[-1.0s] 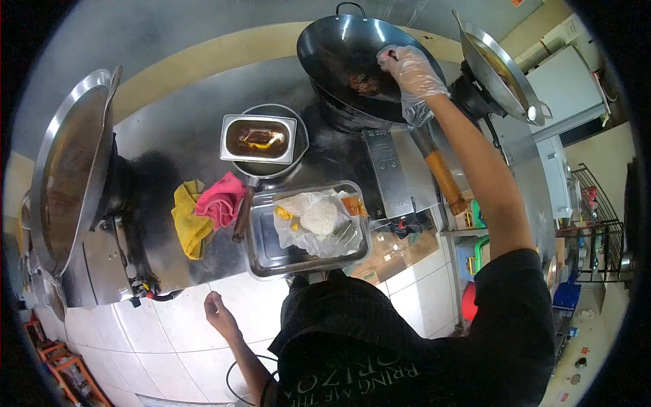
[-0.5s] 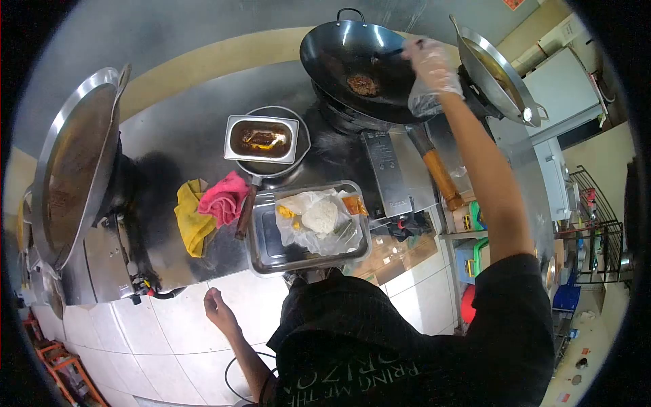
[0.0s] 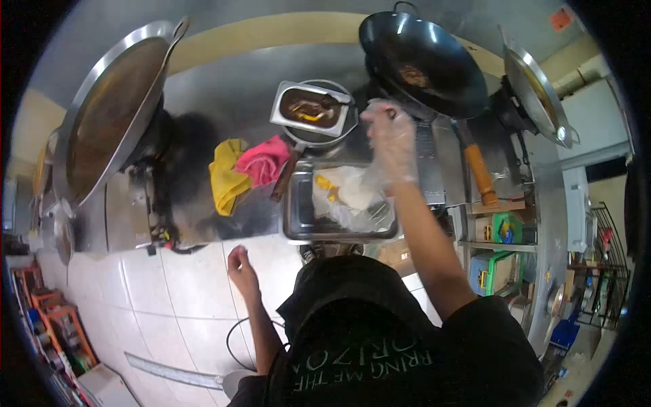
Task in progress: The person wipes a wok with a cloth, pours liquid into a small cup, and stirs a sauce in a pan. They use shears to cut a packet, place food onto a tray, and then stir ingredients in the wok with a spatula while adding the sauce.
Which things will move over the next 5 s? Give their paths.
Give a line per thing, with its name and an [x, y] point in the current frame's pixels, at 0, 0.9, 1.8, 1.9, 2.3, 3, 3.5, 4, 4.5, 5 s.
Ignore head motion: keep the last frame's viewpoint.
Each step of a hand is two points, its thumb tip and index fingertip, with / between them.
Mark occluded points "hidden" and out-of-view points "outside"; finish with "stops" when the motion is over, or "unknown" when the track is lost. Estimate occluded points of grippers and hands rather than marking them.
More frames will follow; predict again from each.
small black-handled sauce spoon: [342, 103] hidden [456, 48] [433, 62] [344, 126] stops
long metal wok spatula: hidden hidden hidden hidden hidden [468, 150] [553, 140] [479, 115] [478, 110] [475, 117]
left hand: [241, 250]/[242, 248] [242, 250]/[247, 253] [236, 246]/[240, 244] [237, 243]/[242, 245] [232, 253]/[237, 256] [291, 241]/[294, 249] [287, 239]/[290, 245] [247, 266]/[252, 271] [275, 256]/[277, 259] [311, 269]/[309, 266]
right hand: [381, 106]/[376, 107] [456, 70]/[455, 67] [475, 56]/[466, 59] [450, 58]/[440, 64] [351, 138]/[360, 127] [470, 185]/[472, 185] [547, 217]/[546, 214] [529, 161]/[530, 169] [526, 160]/[521, 149] [519, 163]/[520, 159]

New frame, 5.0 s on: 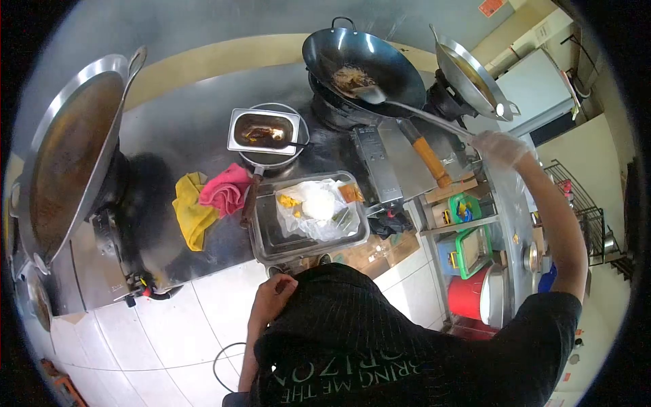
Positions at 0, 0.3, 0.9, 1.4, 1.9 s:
long metal wok spatula: [419, 113] [415, 113] [417, 113] [443, 102] [479, 118]
left hand: [296, 284]/[293, 282] [299, 286]/[295, 285] [304, 285]/[299, 284] [359, 257]/[354, 254] [447, 182]/[447, 182]
right hand: [465, 144]/[465, 141] [465, 145]/[457, 136] [465, 146]/[461, 141] [487, 130]/[487, 121] [496, 116]/[493, 120]

